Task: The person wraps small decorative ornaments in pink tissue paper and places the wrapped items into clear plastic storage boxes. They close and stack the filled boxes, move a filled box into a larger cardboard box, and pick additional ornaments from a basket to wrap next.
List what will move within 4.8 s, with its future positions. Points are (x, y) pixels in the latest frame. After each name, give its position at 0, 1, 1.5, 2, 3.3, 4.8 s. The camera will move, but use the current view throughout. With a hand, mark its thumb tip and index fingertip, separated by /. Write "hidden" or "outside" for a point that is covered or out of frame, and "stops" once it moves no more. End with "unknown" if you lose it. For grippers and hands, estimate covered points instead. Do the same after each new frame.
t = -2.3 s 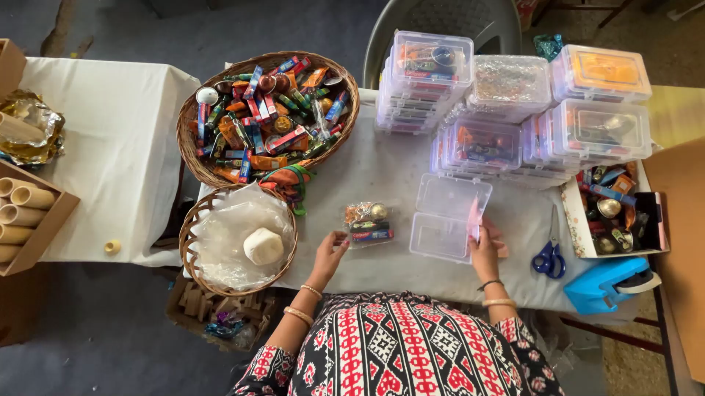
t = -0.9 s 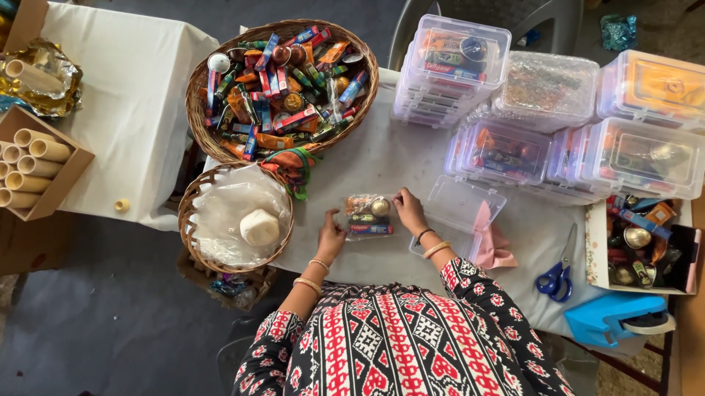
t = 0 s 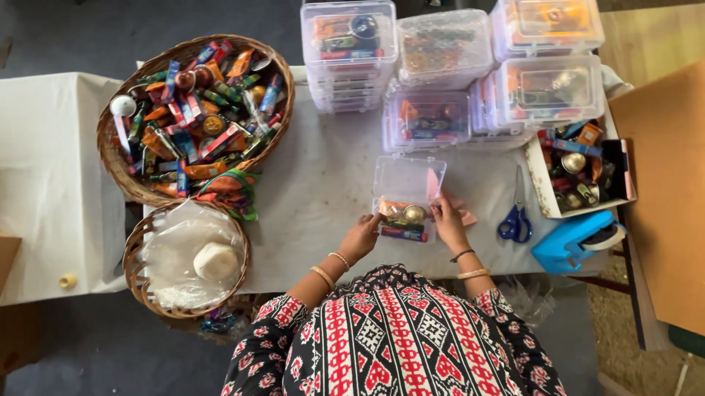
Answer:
clear plastic box with hinged lid: (405, 202) (365, 196) (352, 189) (352, 188) (353, 187) (361, 200)
clear pouch of miniature items: (402, 219) (365, 209) (355, 207) (358, 205) stops
left hand: (376, 233)/(383, 218) (336, 223)/(346, 206) (339, 213)/(345, 195) (347, 222)/(345, 187) (334, 218)/(337, 188) (345, 238)/(345, 219)
right hand: (432, 207)/(435, 203) (394, 201)/(395, 190) (361, 203)/(355, 189) (371, 215)/(359, 184) (378, 204)/(373, 189) (391, 210)/(398, 200)

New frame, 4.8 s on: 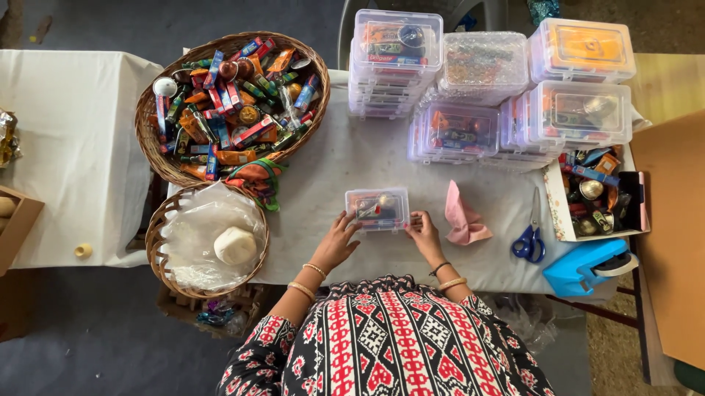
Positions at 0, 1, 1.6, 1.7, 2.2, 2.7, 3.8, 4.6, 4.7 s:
clear plastic box with hinged lid: (377, 209) (377, 214) (377, 214) (378, 213) (385, 236) (404, 230) (466, 180) (463, 186) (461, 184)
clear pouch of miniature items: (376, 210) (377, 214) (377, 212) (377, 213) (384, 235) (399, 231) (455, 182) (450, 188) (449, 186)
left hand: (358, 244)/(361, 225) (352, 229)/(347, 215) (354, 228)/(349, 214) (354, 227)/(348, 214) (359, 257)/(344, 218) (367, 248)/(362, 207) (418, 194)/(414, 147) (412, 199)/(405, 158) (413, 199)/(404, 157)
right hand: (404, 223)/(411, 214) (396, 235)/(409, 213) (397, 235)/(410, 210) (397, 235)/(410, 211) (405, 256)/(418, 231) (418, 257)/(425, 239) (475, 214)/(488, 199) (473, 216)/(485, 200) (471, 216)/(481, 203)

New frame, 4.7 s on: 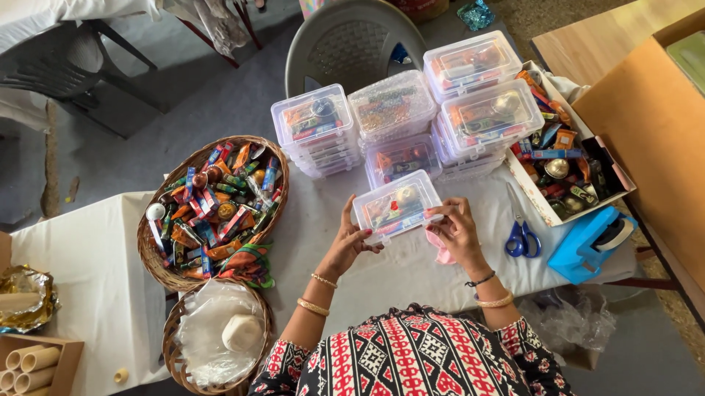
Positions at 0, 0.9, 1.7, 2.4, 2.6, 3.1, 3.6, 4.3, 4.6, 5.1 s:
clear plastic box with hinged lid: (397, 206) (401, 166) (374, 155) stops
pink cloth: (442, 247) (438, 236) (436, 232) (410, 259) (395, 253) (393, 241) (395, 244) (392, 240) (385, 243) (371, 234)
left hand: (369, 231)/(353, 195) (383, 182)/(364, 154) (379, 197)/(359, 179) (337, 331)/(329, 314) (327, 318)/(322, 305) (266, 246)/(260, 236) (237, 193)/(227, 184) (224, 226)/(214, 226) (227, 236)/(212, 229) (349, 302)/(334, 276)
right hand: (426, 227)/(429, 212) (451, 234)/(454, 223) (436, 252)/(431, 234) (411, 271)/(410, 261) (401, 264)/(401, 255) (406, 254)/(401, 245) (407, 259)/(402, 249) (404, 256)/(401, 246) (393, 253)/(385, 240) (379, 247)/(374, 238)

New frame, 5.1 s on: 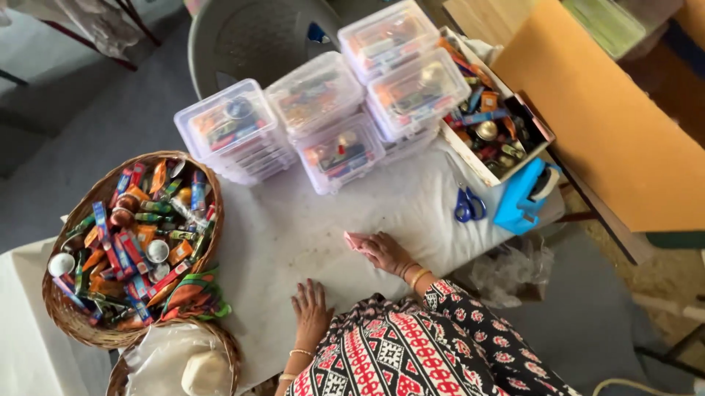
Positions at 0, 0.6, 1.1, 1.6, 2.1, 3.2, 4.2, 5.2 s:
pink cloth: (357, 242) (461, 248) (524, 217) (459, 250) (429, 216) (422, 274) (519, 182) (423, 263)
miniature dark green bottle: hidden hidden hidden (462, 221) (403, 264) (377, 254) (327, 253) (327, 254)
left hand: (333, 310)/(318, 283) (332, 303)/(323, 274) (329, 305)/(325, 274) (392, 268)/(390, 253) (403, 239)/(417, 248) (373, 239)/(380, 238) (338, 257)/(330, 242) (419, 276)/(421, 272)
right hand: (365, 255)/(360, 246) (465, 235)/(467, 241) (533, 196)/(542, 184) (460, 232)/(465, 229) (434, 240)/(432, 230) (421, 267)/(418, 263) (521, 171)/(529, 162) (420, 255)/(421, 254)

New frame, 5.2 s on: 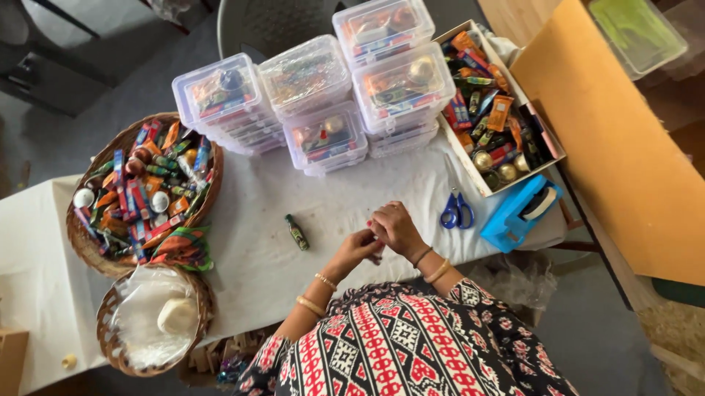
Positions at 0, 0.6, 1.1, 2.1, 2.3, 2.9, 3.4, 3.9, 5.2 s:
pink cloth: (376, 229) (492, 170) (490, 170) (485, 169) (496, 159) (459, 187) (429, 209) (334, 214) (339, 235)
small round gold ornament: (483, 161) (483, 161) (492, 160) (329, 262) (304, 278) (285, 289) (284, 264) (271, 244) (312, 217)
miniature orange packet: (499, 113) (499, 113) (499, 113) (499, 113) (499, 113) (484, 108) (410, 187) (302, 216) (342, 198)
left hand: (380, 243)/(384, 239) (295, 248)/(288, 241) (294, 252)/(277, 241) (338, 263)/(335, 252) (314, 273)/(307, 267) (290, 285)/(285, 278) (296, 266)/(289, 253) (287, 252)/(273, 230) (307, 272)/(300, 255)
right hand: (372, 221)/(375, 220) (491, 157)/(494, 159) (481, 161)/(493, 150) (481, 156)/(486, 152) (497, 144)/(505, 135) (480, 122)/(485, 114) (420, 180)/(426, 178) (318, 194)/(318, 193) (314, 222)/(323, 215)

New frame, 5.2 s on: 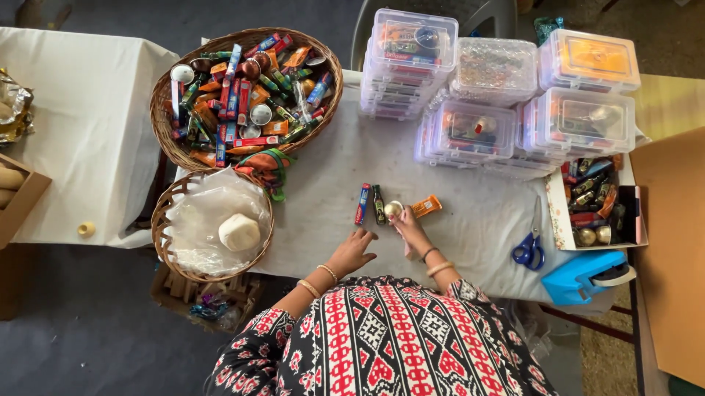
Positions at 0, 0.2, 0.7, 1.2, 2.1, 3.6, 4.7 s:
pink cloth: (405, 238) (402, 220) hidden hidden (407, 248) (425, 266) (424, 259)
miniature orange packet: (426, 206) (426, 206) (421, 218) (389, 229) (410, 227) (415, 193) (415, 193)
left hand: (375, 258)/(375, 238) (370, 259)/(370, 242) (379, 255)/(377, 242) (389, 236)/(389, 228) (388, 251)/(387, 237) (318, 289)/(325, 263) (210, 229)/(202, 228)
right hand: (390, 215)/(397, 212) (396, 210)/(405, 208) (416, 222)/(423, 211) (408, 215)/(408, 217) (404, 237)/(407, 225) (431, 264)/(429, 248) (459, 286)/(456, 269)

